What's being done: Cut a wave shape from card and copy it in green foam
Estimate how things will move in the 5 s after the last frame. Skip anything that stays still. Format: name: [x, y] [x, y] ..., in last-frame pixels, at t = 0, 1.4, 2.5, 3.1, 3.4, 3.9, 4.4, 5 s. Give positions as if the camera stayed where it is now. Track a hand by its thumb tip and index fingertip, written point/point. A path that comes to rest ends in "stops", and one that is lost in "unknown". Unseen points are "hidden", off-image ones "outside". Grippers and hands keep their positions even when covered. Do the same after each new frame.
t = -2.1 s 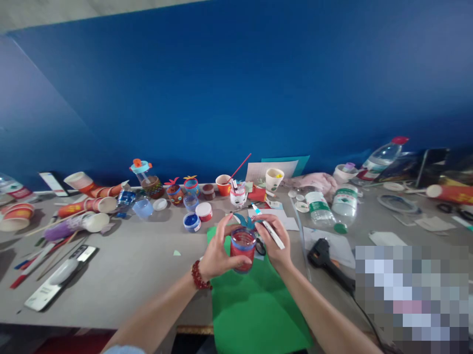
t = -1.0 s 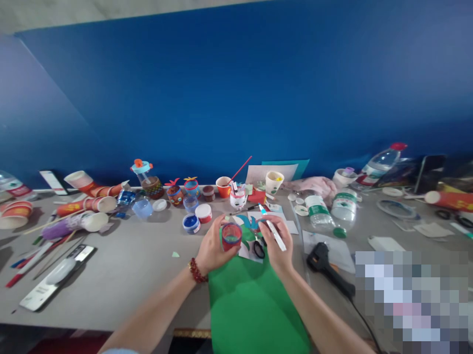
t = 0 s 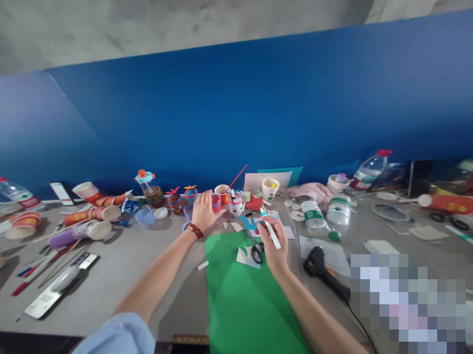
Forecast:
white marker with teal band: [271, 230] [260, 246] [260, 240] [258, 243] [256, 245] [236, 211] [238, 220] [238, 220]
white marker cap: [202, 265] [229, 223] [230, 234] [231, 243] [228, 248] [219, 219] [221, 222] [222, 225]
blue wave-shaped card cutout: [249, 224] [240, 259] [252, 265] [254, 267] [253, 271] [266, 231] [269, 223] [277, 217]
left hand: [223, 209]/[215, 193] [223, 220]/[224, 221] [234, 236]/[233, 234] [233, 245]/[232, 245] [231, 249]/[231, 254] [221, 222]/[222, 221] [229, 229]/[233, 226] [256, 236]/[253, 232]
right hand: [260, 227]/[263, 222] [248, 248]/[247, 242] [252, 247]/[249, 244] [250, 248]/[251, 251] [247, 252]/[250, 256] [268, 226]/[266, 217] [279, 220]/[278, 219] [291, 218]/[290, 216]

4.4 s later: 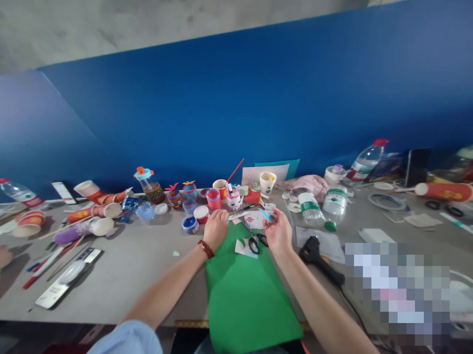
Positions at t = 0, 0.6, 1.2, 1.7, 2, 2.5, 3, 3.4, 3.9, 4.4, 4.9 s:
blue wave-shaped card cutout: [266, 214] [274, 209] [256, 213] [255, 210] [241, 221] [260, 213] [277, 210] [268, 217] [272, 221] [274, 221] [278, 218]
green foam sheet: [246, 281] [246, 281] [246, 281] [246, 281] [241, 293] [244, 291] [244, 291] [243, 289] [197, 285] [104, 276] [262, 294]
black-handled scissors: [256, 241] [259, 237] [257, 237] [262, 231] [270, 231] stops
white card offcut: [244, 249] [244, 249] [244, 249] [244, 249] [241, 258] [245, 243] [258, 213] stops
left hand: [228, 221]/[231, 219] [254, 228]/[251, 224] [253, 253]/[250, 236] [246, 282]/[245, 244] [237, 276]/[241, 254] [239, 250]/[236, 251] [251, 221]/[252, 213] outside/[239, 313] unknown
right hand: [276, 212]/[275, 210] [287, 209]/[286, 207] [265, 214]/[266, 211] [261, 212]/[263, 208] [250, 219]/[251, 215] [267, 215]/[269, 212] [287, 217]/[291, 214] [277, 221]/[280, 218] [280, 225]/[282, 222] [283, 224]/[286, 221] [290, 224]/[293, 221]

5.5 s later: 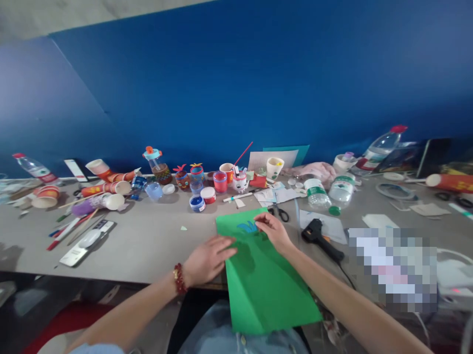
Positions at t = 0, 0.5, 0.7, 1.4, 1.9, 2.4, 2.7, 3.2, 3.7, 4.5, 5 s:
blue wave-shaped card cutout: [248, 227] [251, 226] [251, 226] [254, 229] [253, 230] [251, 232] [241, 226] [229, 222] stops
left hand: [224, 259]/[238, 250] [225, 220]/[222, 217] [222, 218]/[221, 218] [216, 220]/[220, 206] [187, 255]/[182, 230] [228, 256]/[228, 229] [230, 258]/[230, 228] [229, 253]/[227, 228] [234, 263]/[235, 231] stops
right hand: [258, 222]/[257, 220] [259, 222]/[258, 220] [259, 222]/[259, 221] [263, 225]/[263, 225] [262, 225]/[262, 225] [261, 227]/[260, 226] [250, 221]/[249, 220] [238, 219]/[236, 218] [238, 221]/[233, 219] [241, 219]/[238, 216] [240, 219]/[237, 219]

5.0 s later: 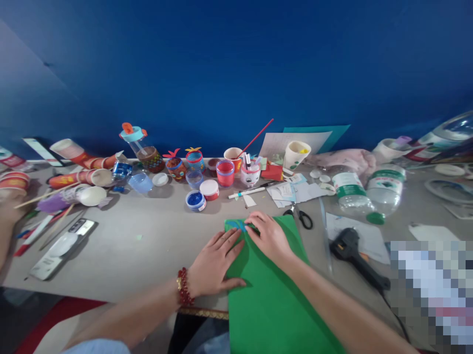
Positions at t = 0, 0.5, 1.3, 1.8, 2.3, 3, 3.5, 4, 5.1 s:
green foam sheet: [273, 285] [273, 285] [273, 285] [273, 285] [273, 285] [273, 285] [269, 273] [273, 286] [268, 278]
left hand: [246, 289]/[247, 243] [245, 287]/[247, 243] [246, 292]/[247, 243] [245, 288]/[246, 244] [256, 284]/[250, 237] [254, 302]/[249, 241] [253, 297]/[248, 241] [254, 302]/[248, 241] [245, 280]/[244, 230]
right hand: [251, 226]/[246, 225] [250, 227]/[243, 225] [251, 227]/[245, 220] [250, 228]/[244, 225] [250, 227]/[244, 225] [250, 240]/[246, 228] [268, 333]/[253, 291] [252, 343]/[249, 284] [257, 352]/[247, 274]

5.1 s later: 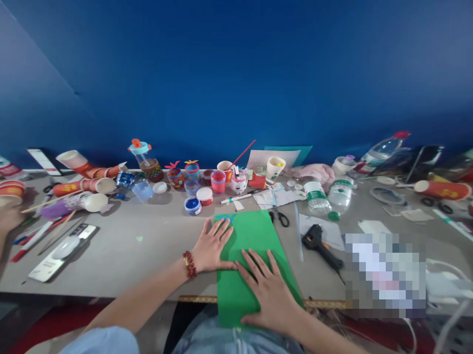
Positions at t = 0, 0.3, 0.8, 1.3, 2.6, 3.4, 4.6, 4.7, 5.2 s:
clear pen with black grip: [257, 191] [256, 197] [253, 209] [250, 223] [265, 258] [241, 212] [248, 203] stops
left hand: [235, 269]/[234, 229] [236, 270]/[234, 229] [236, 270]/[235, 229] [240, 233]/[239, 236] [240, 255]/[233, 226] [238, 254]/[232, 224] stops
right hand: [245, 325]/[237, 264] [260, 207]/[258, 205] [259, 193]/[258, 192] [244, 225]/[248, 227] [260, 248]/[251, 239] [229, 209]/[229, 209] [241, 198]/[241, 199] [243, 197]/[242, 198] [236, 199]/[236, 201]

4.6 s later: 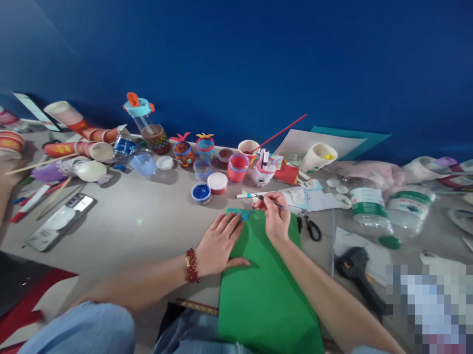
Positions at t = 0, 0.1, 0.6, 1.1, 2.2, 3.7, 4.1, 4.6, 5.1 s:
clear pen with black grip: [271, 201] [274, 200] [273, 204] [272, 204] [249, 200] [249, 199] [250, 199] stops
right hand: [266, 197]/[265, 198] [268, 196]/[267, 196] [258, 197]/[256, 198] [257, 199]/[257, 198] [237, 205]/[237, 208] [237, 206]/[237, 207] [238, 206]/[239, 207] stops

